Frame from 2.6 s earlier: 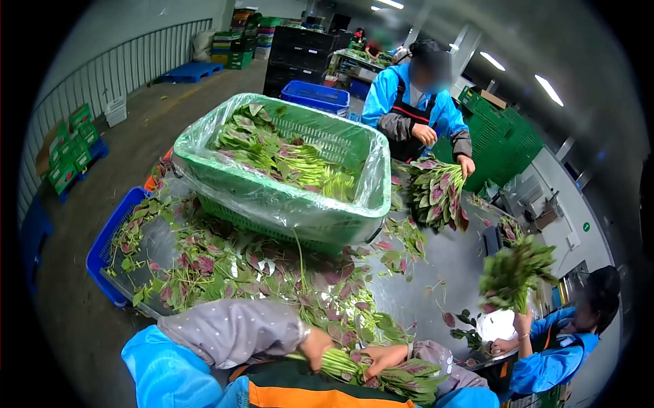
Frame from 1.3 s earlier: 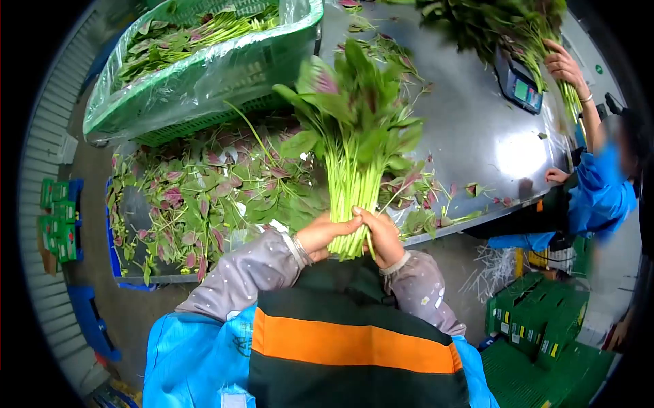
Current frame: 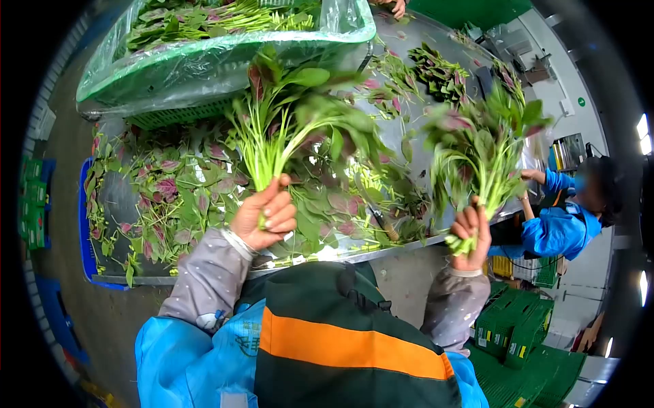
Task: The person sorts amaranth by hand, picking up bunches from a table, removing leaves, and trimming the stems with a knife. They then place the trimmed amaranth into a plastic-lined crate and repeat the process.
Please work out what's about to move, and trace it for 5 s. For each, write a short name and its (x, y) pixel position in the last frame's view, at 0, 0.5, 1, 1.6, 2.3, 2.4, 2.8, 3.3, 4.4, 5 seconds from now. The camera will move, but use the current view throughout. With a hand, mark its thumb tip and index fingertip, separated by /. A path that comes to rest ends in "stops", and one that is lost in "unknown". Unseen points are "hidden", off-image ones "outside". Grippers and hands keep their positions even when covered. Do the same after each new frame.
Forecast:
large amaranth bunch: (281, 133) (342, 178) (343, 178) (341, 178) (338, 170) (335, 169) (333, 171) (335, 170) (337, 177) (341, 174)
left hand: (275, 178)/(286, 184) (350, 239)/(348, 228) (336, 239)/(338, 228) (342, 237)/(339, 225) (347, 237)/(344, 226) (344, 233)/(341, 229) (349, 236)/(337, 228) (345, 236)/(343, 232) (343, 238)/(342, 233) (345, 233)/(348, 233)
right hand: (482, 206)/(473, 200) (349, 223)/(342, 221) (358, 229)/(355, 222) (372, 226)/(371, 218) (349, 220)/(359, 217) (350, 224)/(360, 219) (349, 228)/(355, 220) (363, 223)/(371, 218) (354, 221)/(364, 215) (351, 211)/(353, 207)

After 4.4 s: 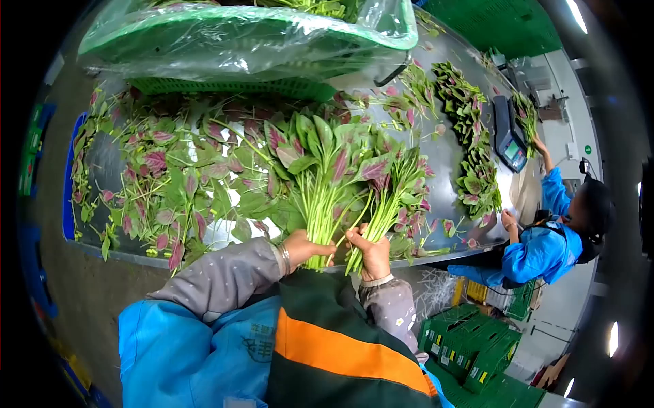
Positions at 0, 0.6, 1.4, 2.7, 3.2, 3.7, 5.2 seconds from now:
large amaranth bunch: (339, 184) (346, 183) (340, 185) (330, 147) (349, 186) (345, 188) (337, 182)
left hand: (334, 249)/(334, 243) (339, 247)/(342, 246) (333, 246)/(340, 248) (346, 234)/(345, 231) (346, 252)/(349, 233) (338, 266)/(347, 248) (339, 267)/(339, 256)
right hand: (349, 233)/(360, 228) (348, 224)/(351, 219) (342, 228)/(344, 222) (418, 221)/(424, 224) (341, 235)/(333, 230) (362, 233)/(357, 233) (335, 220)/(340, 204)

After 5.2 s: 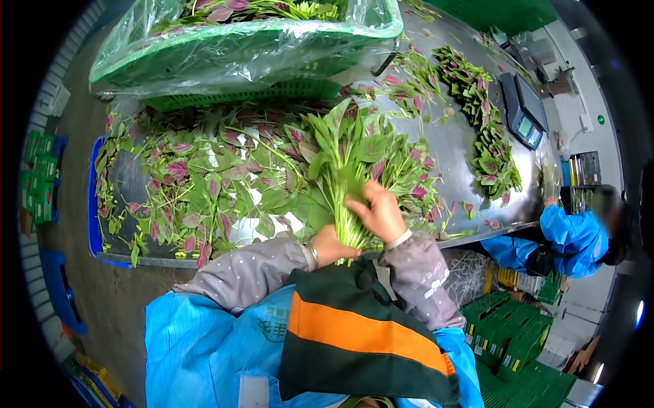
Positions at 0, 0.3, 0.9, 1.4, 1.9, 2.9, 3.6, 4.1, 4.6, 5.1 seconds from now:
large amaranth bunch: (349, 171) (353, 180) (355, 139) (346, 138) (337, 162) (347, 166) (363, 168) (394, 156) (371, 172) (423, 178)
single amaranth stem: (354, 186) (440, 220) (383, 202) (384, 192) (392, 173) (396, 186) (383, 189) hidden hidden hidden
left hand: (359, 253)/(358, 242) (358, 251)/(362, 238) (361, 207)/(381, 177) (359, 213)/(367, 198) (352, 238)/(356, 219) (347, 248)/(352, 238) (354, 247)/(358, 239) (365, 264)/(370, 258) (369, 280)/(373, 262) (346, 256)/(354, 233)
right hand: (350, 206)/(353, 191) (452, 229)/(441, 199) (386, 218)/(393, 213) (390, 207)/(393, 207) (380, 203)/(379, 197) (382, 207)/(384, 212) (380, 216)/(370, 225) (359, 228)/(346, 221) (360, 260)/(349, 229) (395, 247)/(385, 226)

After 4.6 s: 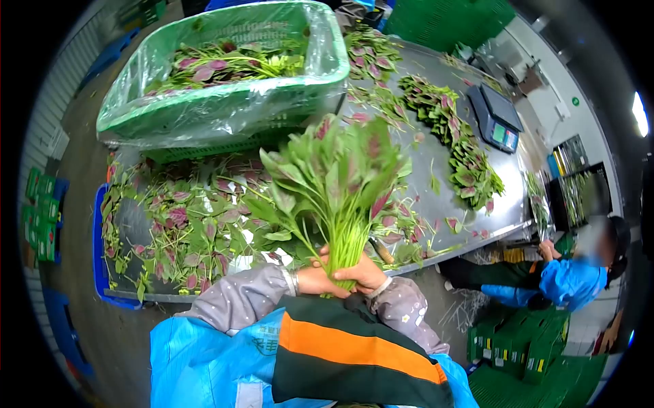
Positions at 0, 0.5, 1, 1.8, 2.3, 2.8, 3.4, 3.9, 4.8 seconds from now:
large amaranth bunch: (337, 199) (378, 197) (402, 199) (447, 218) (473, 216) (513, 219) (547, 145) (521, 83) (502, 100)
left hand: (350, 295)/(354, 280) (327, 276)/(334, 257) (364, 228)/(363, 229) (365, 228)/(362, 223) (434, 287)/(431, 269) (488, 282)/(483, 271) (490, 230)/(481, 223) (475, 213)/(472, 213) (484, 221)/(482, 218)
right hand: (335, 275)/(325, 251) (365, 259)/(356, 244) (427, 238)/(413, 234) (408, 242)/(403, 240) (428, 260)/(428, 249) (493, 261)/(491, 248) (534, 174)/(529, 169) (513, 100)/(510, 100) (499, 184)/(495, 166)

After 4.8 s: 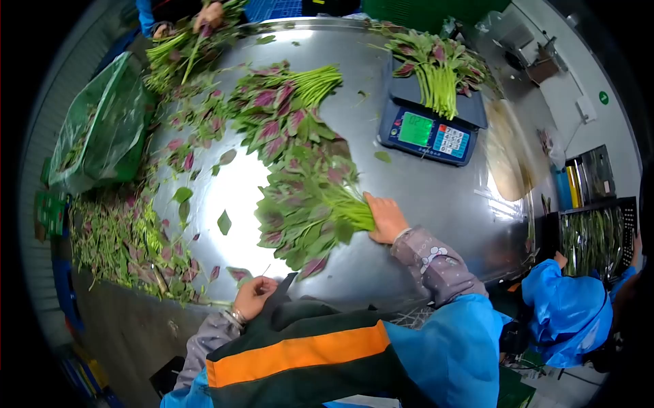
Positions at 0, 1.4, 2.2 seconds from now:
loose amaranth bunch: (315, 206) (230, 241) (251, 228)
left hand: (275, 292)/(276, 286) (243, 260)/(247, 265) (271, 250)/(272, 250)
right hand: (375, 228)/(369, 196) (261, 251)/(263, 255) (271, 254)/(272, 260)

